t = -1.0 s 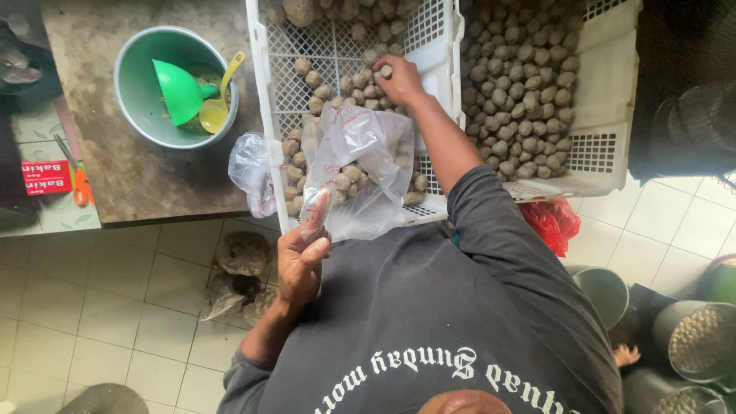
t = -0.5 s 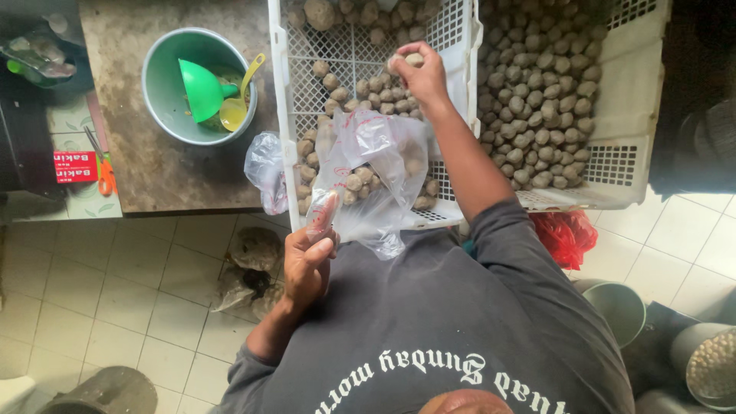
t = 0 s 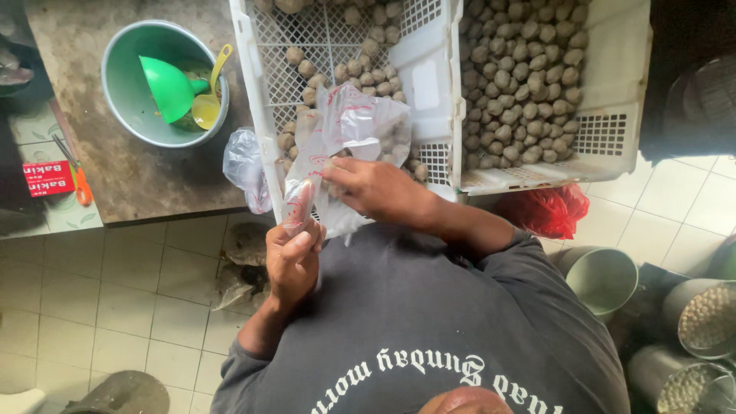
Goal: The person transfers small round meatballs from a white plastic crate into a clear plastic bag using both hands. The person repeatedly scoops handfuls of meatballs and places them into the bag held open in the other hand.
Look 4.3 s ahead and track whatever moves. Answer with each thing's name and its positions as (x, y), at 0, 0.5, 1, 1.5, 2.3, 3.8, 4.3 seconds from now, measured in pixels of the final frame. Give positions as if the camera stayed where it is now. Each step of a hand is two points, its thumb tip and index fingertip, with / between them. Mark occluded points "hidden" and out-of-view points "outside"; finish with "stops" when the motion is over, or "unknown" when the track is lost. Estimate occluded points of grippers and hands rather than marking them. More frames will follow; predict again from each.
clear plastic bag with red print: (345, 149) (338, 153) (347, 168) (348, 162) (341, 150) (344, 161) (350, 153)
handful of meatballs: hidden hidden (372, 41) (368, 23) hidden hidden hidden
left hand: (302, 241)/(311, 188) (290, 244)/(303, 194) (292, 254)/(309, 211) (284, 244)/(297, 196) (313, 250)/(319, 190) (296, 250)/(305, 195) (303, 242)/(309, 189)
right hand: (335, 198)/(321, 176) (345, 186)/(342, 170) (349, 43)/(379, 8) (347, 25)/(355, 10) (338, 209)/(326, 173) (375, 66)/(362, 28) (374, 61)/(365, 35)

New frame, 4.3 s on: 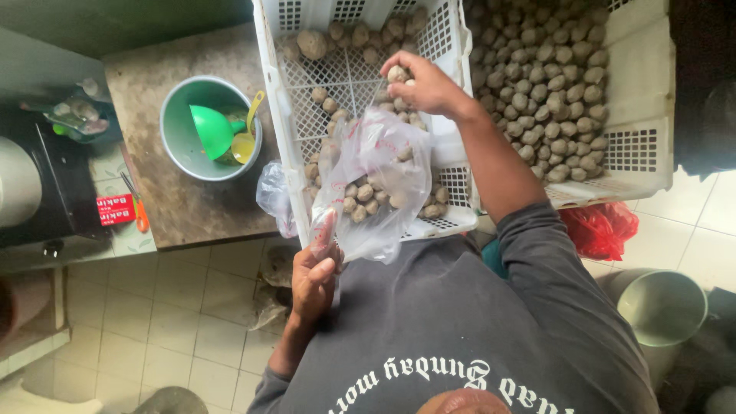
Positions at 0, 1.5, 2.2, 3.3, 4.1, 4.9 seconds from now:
left hand: (326, 266)/(333, 216) (318, 274)/(319, 224) (317, 274)/(318, 226) (346, 278)/(344, 221) (329, 289)/(331, 238) (321, 287)/(323, 233)
right hand: (392, 95)/(383, 72) (397, 95)/(397, 67) (391, 116)/(396, 114) (372, 192)/(380, 172) (401, 93)/(404, 95) (385, 126)/(382, 105)

